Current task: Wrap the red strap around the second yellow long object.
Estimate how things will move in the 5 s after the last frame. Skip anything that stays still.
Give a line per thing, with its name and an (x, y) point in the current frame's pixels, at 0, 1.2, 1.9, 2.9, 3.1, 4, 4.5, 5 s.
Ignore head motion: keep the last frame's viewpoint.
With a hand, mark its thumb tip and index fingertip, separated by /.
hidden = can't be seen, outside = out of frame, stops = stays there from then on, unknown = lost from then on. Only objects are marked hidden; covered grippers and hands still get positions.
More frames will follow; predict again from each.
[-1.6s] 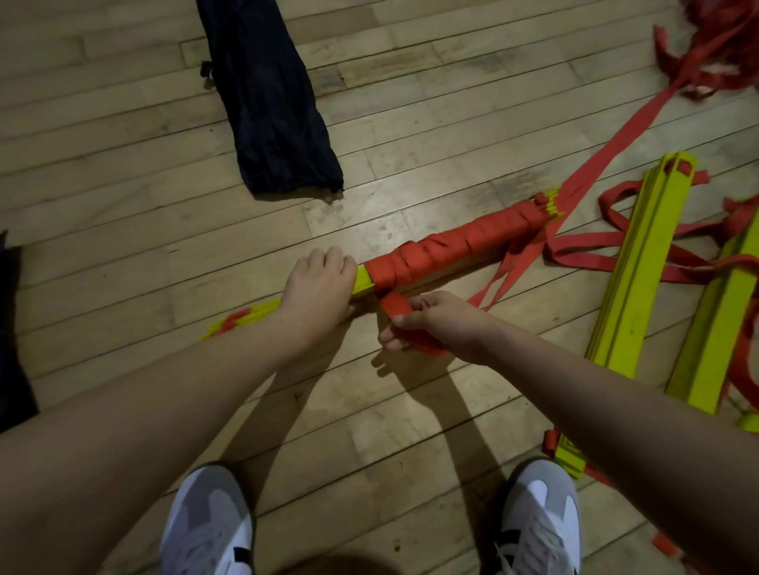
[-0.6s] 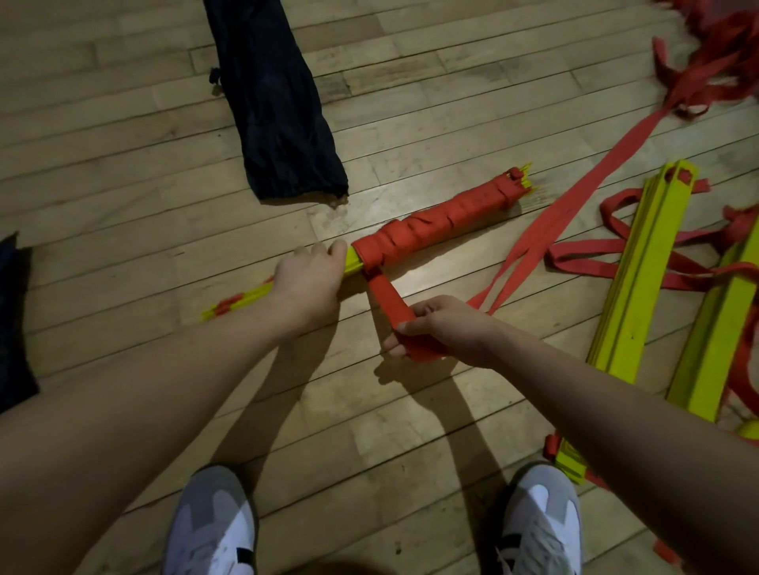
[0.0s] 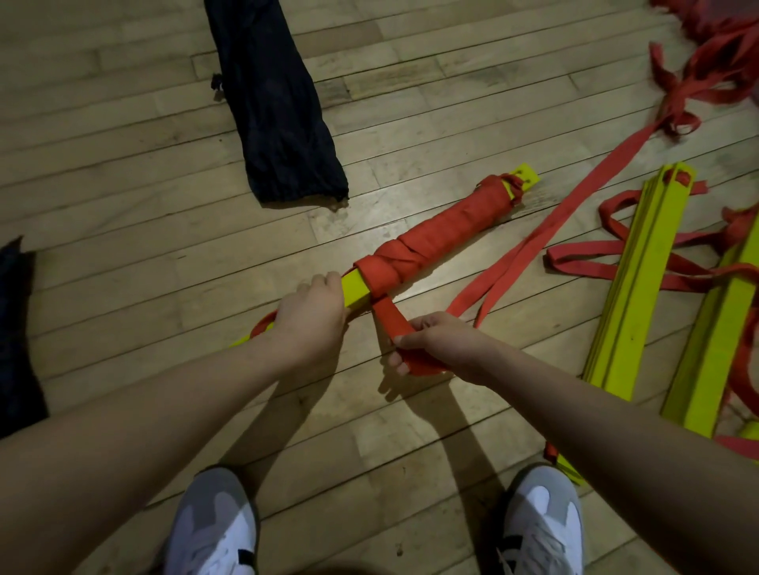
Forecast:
yellow slat bundle with red wrapping: (382, 270) (390, 282) (403, 308) (402, 277) (400, 276) (401, 286) (397, 283) (369, 261)
long red strap: (397, 326) (406, 336) (425, 366) (408, 326) (403, 325) (404, 334) (405, 338) (397, 315)
left hand: (346, 307)/(335, 274) (361, 307)/(343, 261) (371, 353)/(357, 317) (352, 323)/(355, 298) (343, 308)/(342, 265) (361, 330)/(339, 289) (335, 315)/(342, 264) (330, 293)/(308, 237)
right hand: (394, 341)/(388, 346) (400, 351)/(396, 360) (400, 351)/(393, 355) (394, 335)/(388, 341) (395, 329)/(393, 345) (391, 333)/(386, 340) (400, 357)/(395, 360) (407, 334)/(410, 341)

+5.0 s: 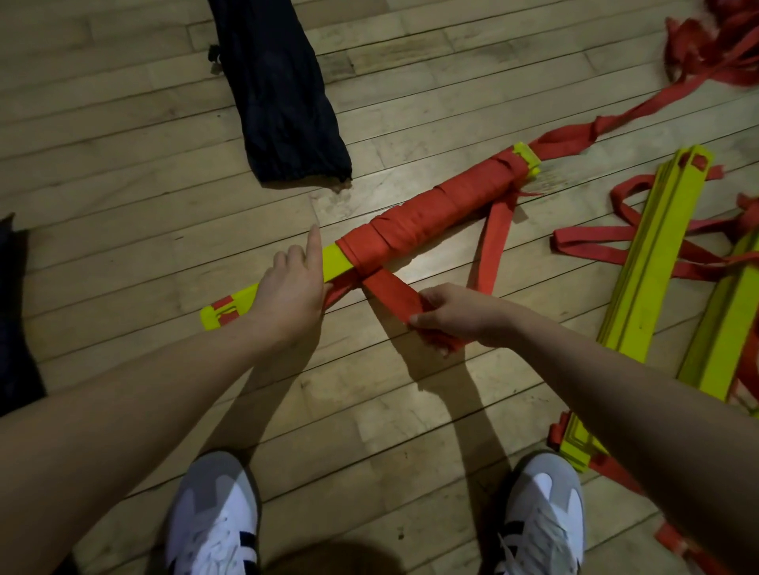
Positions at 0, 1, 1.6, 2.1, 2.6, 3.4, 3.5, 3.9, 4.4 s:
yellow slat bundle with red wrapping: (372, 244) (326, 244) (360, 215) (393, 254) (395, 244) (399, 269) (398, 269) (393, 264) (365, 235)
long red strap: (401, 300) (368, 309) (381, 280) (393, 305) (381, 291) (393, 313) (391, 314) (396, 317) (384, 301)
left hand: (332, 277)/(309, 218) (297, 284)/(283, 245) (313, 243)/(318, 200) (339, 299)/(357, 256) (318, 281)/(327, 230) (335, 296)/(337, 258) (342, 295)/(331, 251) (339, 301)/(322, 267) (320, 272)/(304, 238)
right hand: (411, 320)/(414, 326) (375, 330)/(372, 333) (375, 295)/(375, 313) (382, 312)/(377, 321) (375, 303)/(376, 317) (379, 325)/(374, 331) (379, 330)/(375, 336) (384, 333)/(381, 338) (377, 322)/(373, 333)

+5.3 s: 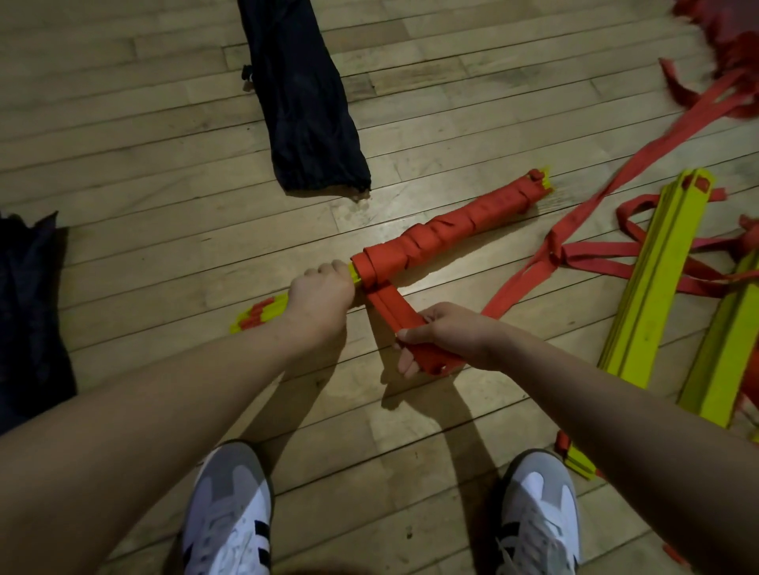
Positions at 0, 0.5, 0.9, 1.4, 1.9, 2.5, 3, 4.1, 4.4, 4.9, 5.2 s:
yellow slat bundle with red wrapping: (391, 257) (413, 272) (413, 270) (422, 289) (416, 283) (404, 242) (412, 264) (429, 285) (429, 258) (433, 249) (442, 278)
long red strap: (401, 317) (408, 322) (406, 321) (408, 330) (405, 322) (393, 287) (399, 319) (430, 359) (415, 312) (415, 306) (419, 330)
left hand: (330, 298)/(331, 262) (339, 328)/(334, 300) (334, 295)/(342, 245) (362, 324)/(360, 292) (349, 328)/(341, 299) (346, 261)/(345, 240) (350, 299)/(354, 257) (383, 332)/(390, 291) (364, 304)/(365, 263) (353, 294)/(365, 252) (392, 320)/(394, 286)
right hand: (398, 335)/(397, 347) (396, 320)/(391, 333) (399, 331)/(396, 340) (395, 336)/(390, 347) (398, 326)/(391, 337) (386, 298)/(384, 306) (400, 333)/(390, 341) (412, 345)/(402, 356) (412, 319)/(406, 331) (405, 327)/(398, 325) (409, 332)/(399, 334)

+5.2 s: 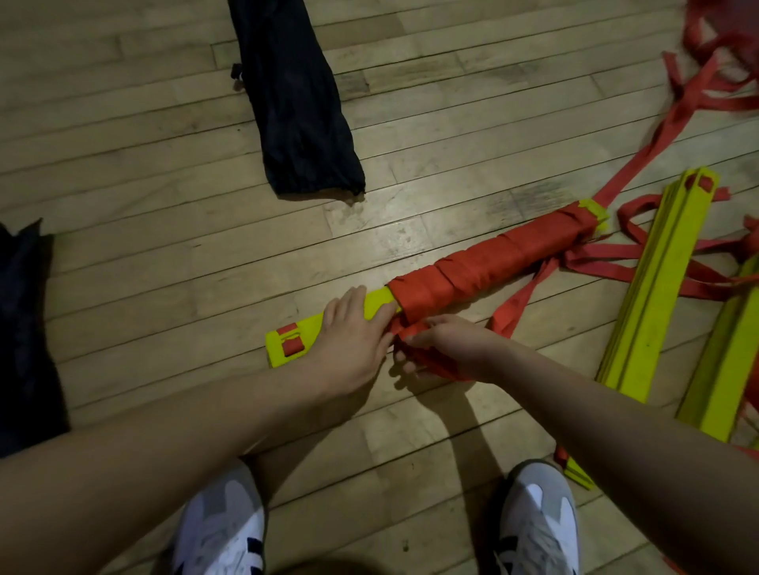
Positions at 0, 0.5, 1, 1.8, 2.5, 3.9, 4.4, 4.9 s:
yellow slat bundle with red wrapping: (439, 285) (416, 266) (396, 265) (400, 255) (421, 275) (428, 290) (386, 249) (406, 281)
long red strap: (415, 339) (407, 334) (387, 322) (394, 322) (397, 343) (406, 349) (387, 323) (399, 350)
left hand: (387, 329)/(390, 293) (355, 309)/(349, 258) (338, 304)/(333, 261) (336, 300)/(335, 268) (351, 317)/(339, 286) (368, 328)/(349, 291) (330, 302)/(311, 270) (356, 356)/(357, 319)
right hand: (405, 341)/(394, 344) (405, 362)/(404, 361) (375, 345)/(371, 341) (390, 351)/(387, 352) (392, 349)/(386, 358) (407, 367)/(404, 367) (391, 337)/(384, 338) (393, 339)/(381, 349)

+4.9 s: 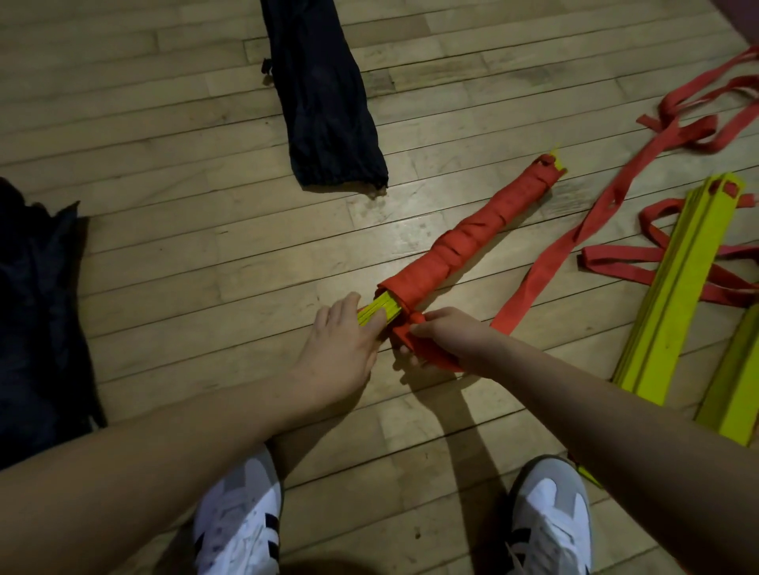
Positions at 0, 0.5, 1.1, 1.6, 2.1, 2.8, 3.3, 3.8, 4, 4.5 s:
yellow slat bundle with red wrapping: (427, 273) (431, 247) (452, 272) (431, 237) (443, 276) (429, 239) (416, 220) (455, 267) (457, 268) (460, 254)
long red strap: (417, 340) (404, 311) (417, 335) (413, 321) (420, 342) (409, 310) (421, 308) (432, 334) (431, 334) (425, 320)
left hand: (375, 345)/(378, 308) (345, 290)/(350, 260) (360, 330)/(369, 285) (338, 278)/(336, 229) (375, 332)/(363, 299) (360, 291)/(348, 248) (349, 270)/(341, 240) (383, 325)/(391, 287) (399, 321)/(380, 289) (381, 299)/(366, 271)
right hand: (412, 329)/(400, 338) (404, 321)/(398, 325) (418, 340)/(409, 345) (415, 350)/(407, 354) (417, 347)/(410, 353) (411, 314)/(406, 327) (418, 323)/(412, 332) (428, 331)/(420, 340) (428, 335)/(425, 345) (424, 329)/(423, 343)

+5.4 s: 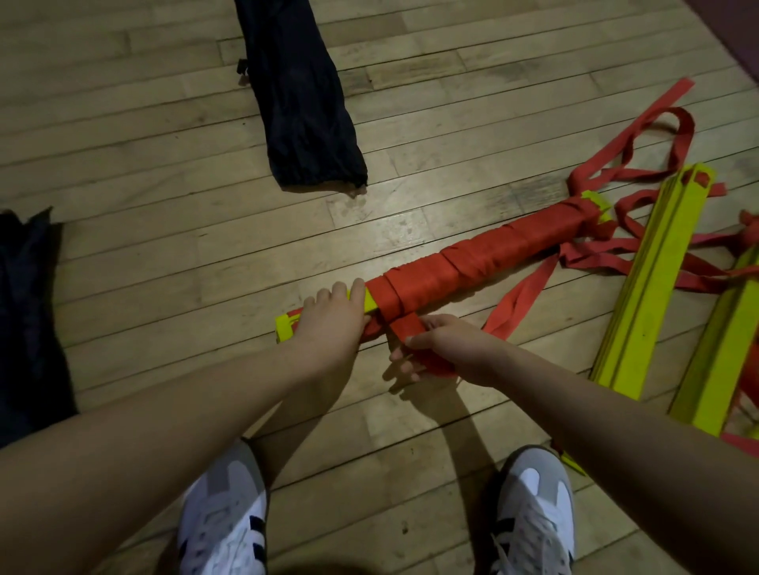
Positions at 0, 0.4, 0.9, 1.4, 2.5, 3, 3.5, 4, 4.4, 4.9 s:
yellow slat bundle with red wrapping: (445, 272) (441, 265) (394, 219) (403, 242) (438, 269) (419, 232) (421, 242) (441, 265) (435, 247) (427, 244)
long red strap: (410, 331) (406, 326) (390, 304) (382, 309) (402, 339) (401, 317) (409, 332) (434, 360) (413, 332) (395, 314)
left hand: (367, 309)/(358, 271) (369, 298)/(351, 277) (333, 278)/(309, 254) (345, 327)/(326, 289) (370, 323)/(352, 293) (353, 283)/(335, 254) (362, 321)/(341, 275) (375, 330)/(351, 303) (372, 305)/(346, 273) (368, 305)/(340, 259)
right hand: (404, 340)/(395, 340) (403, 341)/(389, 336) (397, 326)/(392, 338) (380, 319)/(371, 324) (402, 343)/(395, 353) (409, 346)/(413, 365) (397, 323)/(388, 339) (410, 337)/(405, 353) (402, 319)/(402, 336) (391, 323)/(391, 334)

